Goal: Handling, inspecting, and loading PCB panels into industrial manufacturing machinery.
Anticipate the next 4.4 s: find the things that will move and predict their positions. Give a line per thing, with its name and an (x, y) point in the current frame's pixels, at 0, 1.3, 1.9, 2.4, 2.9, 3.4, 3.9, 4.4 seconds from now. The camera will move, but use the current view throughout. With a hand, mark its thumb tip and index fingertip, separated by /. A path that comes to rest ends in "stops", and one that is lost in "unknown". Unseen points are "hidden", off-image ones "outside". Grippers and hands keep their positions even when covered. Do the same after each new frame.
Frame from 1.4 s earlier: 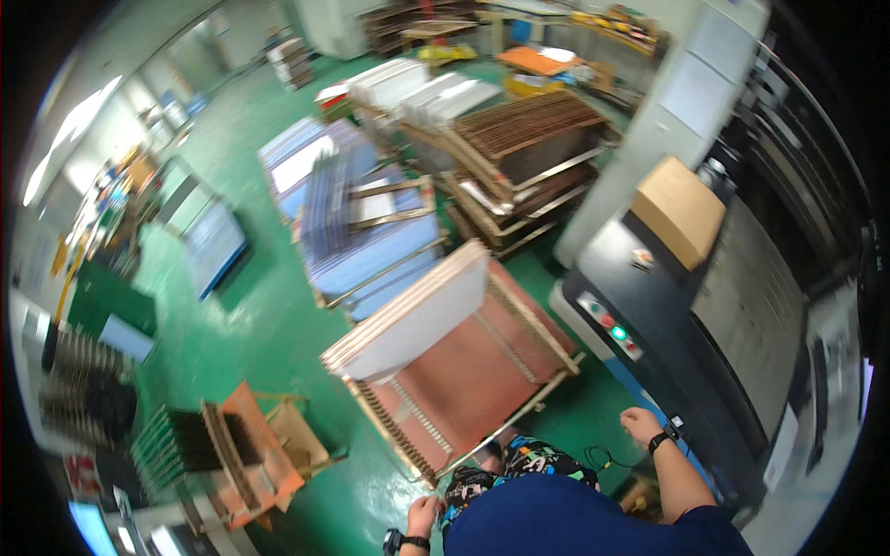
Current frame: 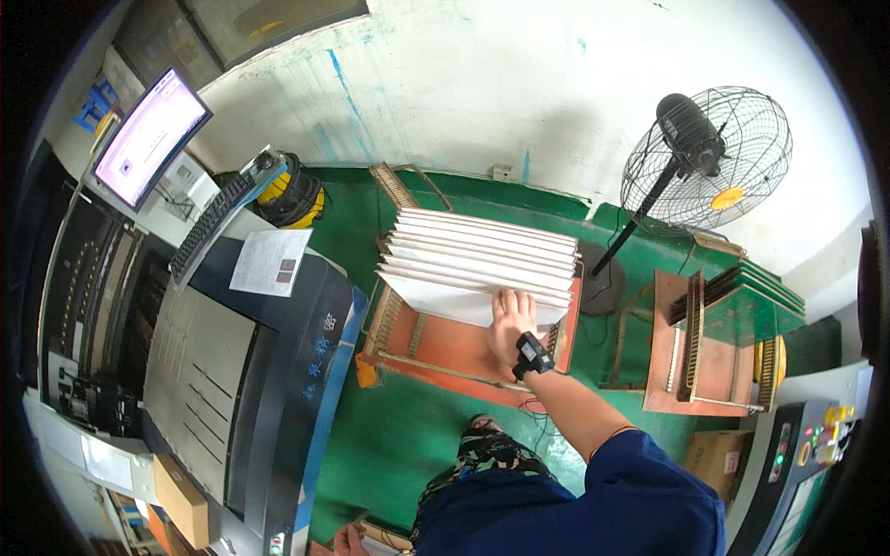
white PCB panel with line patterns: (470, 302) (96, 449) (91, 393) (106, 327) (134, 445) (125, 443) (148, 397) (137, 407)
left hand: (352, 531)/(351, 527) (243, 512)/(244, 507) (202, 483)/(200, 477) (181, 474)/(184, 467) (208, 517)/(201, 498) (212, 510)/(216, 500) (292, 527)/(277, 544) (299, 532)/(278, 547)
right hand: (501, 318)/(498, 294) (241, 392)/(234, 330) (257, 357)/(243, 329) (234, 380)/(223, 370) (239, 397)/(218, 399) (208, 313)/(214, 323) (193, 322)/(197, 328) (206, 377)/(200, 367)

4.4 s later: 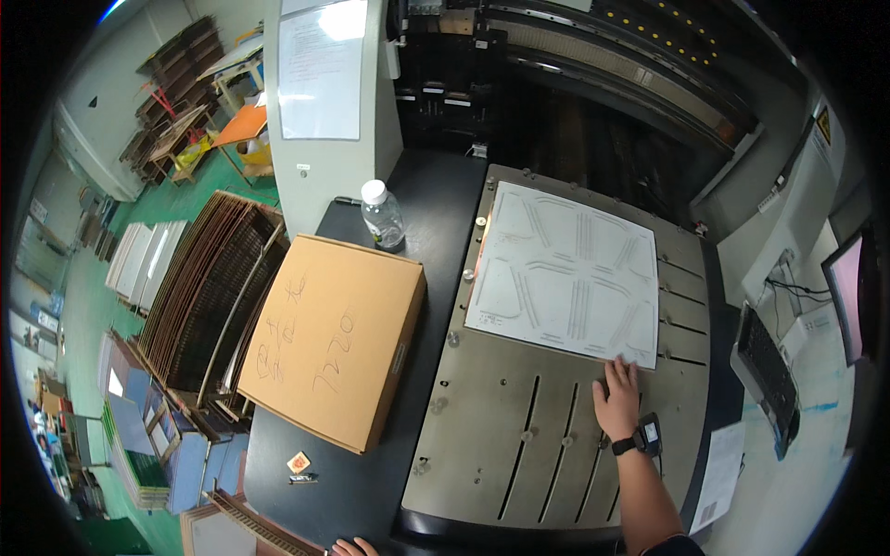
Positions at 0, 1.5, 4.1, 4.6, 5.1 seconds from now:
white PCB panel with line patterns: (567, 274) (627, 333) hidden hidden hidden
left hand: outside/(357, 541) outside outside outside unknown
right hand: (599, 385)/(610, 365) outside/(551, 555) unknown

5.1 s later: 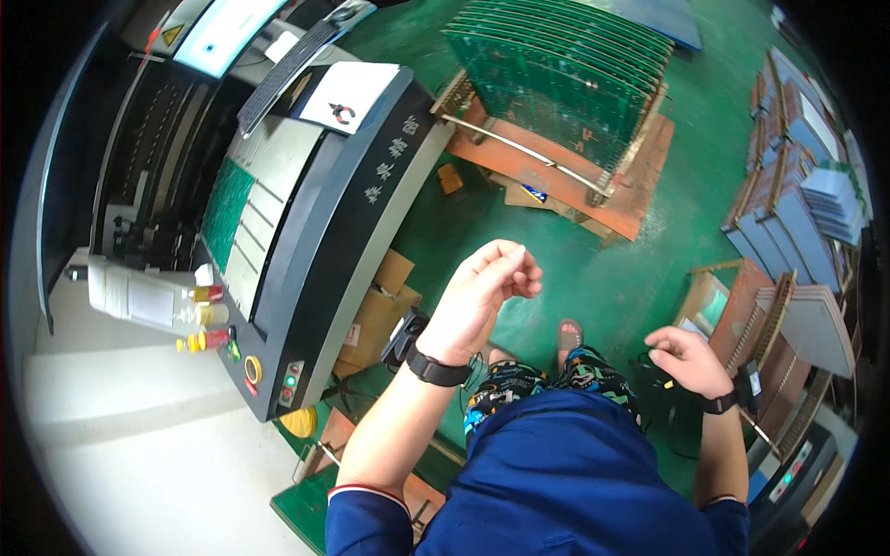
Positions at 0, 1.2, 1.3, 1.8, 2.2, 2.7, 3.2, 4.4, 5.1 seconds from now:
left hand: (517, 251)/(526, 265) (554, 409)/(560, 385) (534, 377)/(525, 342) (401, 300)/(415, 280) (418, 397)/(414, 396) (240, 434)/(248, 429) (461, 301)/(471, 299) (489, 290)/(496, 290) (383, 316)/(394, 314)
right hand: (655, 357)/(650, 351) (478, 406)/(463, 396) (465, 350)/(455, 332) (445, 433)/(430, 409) (597, 335)/(593, 319) (785, 203)/(778, 195) (459, 408)/(459, 396) (468, 420)/(448, 409) (446, 422)/(438, 408)

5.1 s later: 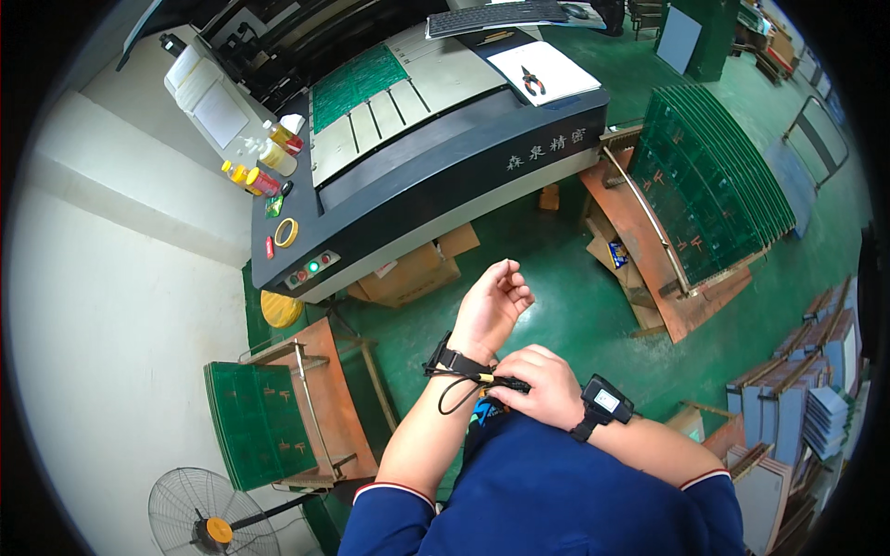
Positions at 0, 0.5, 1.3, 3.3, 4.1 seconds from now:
left hand: (502, 263)/(514, 268) (506, 233)/(516, 239) (449, 106)/(460, 113) (393, 323)/(392, 326) (363, 397)/(367, 397)
right hand: (499, 389)/(501, 373) (491, 414)/(489, 393) (473, 413)/(464, 390) (607, 486)/(607, 494) (752, 346)/(752, 349)

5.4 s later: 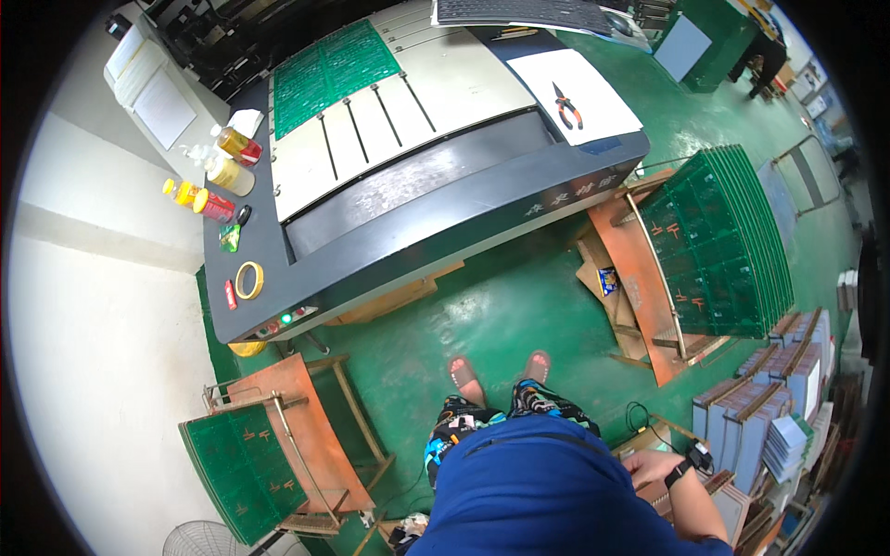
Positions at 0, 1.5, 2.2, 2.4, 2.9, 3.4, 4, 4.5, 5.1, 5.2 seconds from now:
left hand: (459, 533)/(461, 534) (461, 320)/(460, 312) (355, 293)/(360, 291) (432, 339)/(435, 346) (460, 296)/(457, 299) (423, 265)/(427, 270) (336, 249)/(346, 249) (312, 235)/(321, 237) (355, 222)/(361, 224) (351, 216)/(358, 218)
right hand: (623, 487)/(612, 485) (578, 374)/(570, 360) (455, 399)/(450, 391) (349, 451)/(337, 413) (368, 344)/(368, 338) (373, 342)/(367, 323) (343, 373)/(360, 371) (338, 419)/(342, 418) (378, 384)/(369, 383) (376, 384)/(364, 375)

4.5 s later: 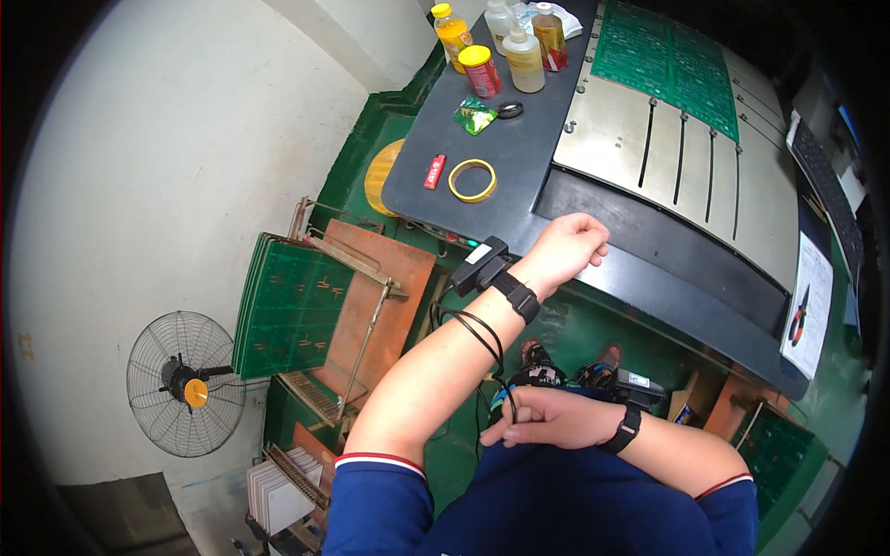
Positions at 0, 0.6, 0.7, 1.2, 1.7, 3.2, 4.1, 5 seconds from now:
left hand: (606, 233)/(608, 240) (656, 272)/(653, 273) (659, 266)/(657, 267) (664, 273)/(663, 277) (675, 282)/(674, 288) (625, 336)/(623, 334) (565, 295)/(569, 296) (586, 345)/(588, 346)
right hand: (511, 437)/(510, 433) (572, 439)/(552, 418) (564, 430)/(548, 401) (539, 451)/(520, 401) (539, 435)/(526, 405) (519, 355)/(531, 345) (542, 387)/(552, 385) (526, 369)/(524, 357)

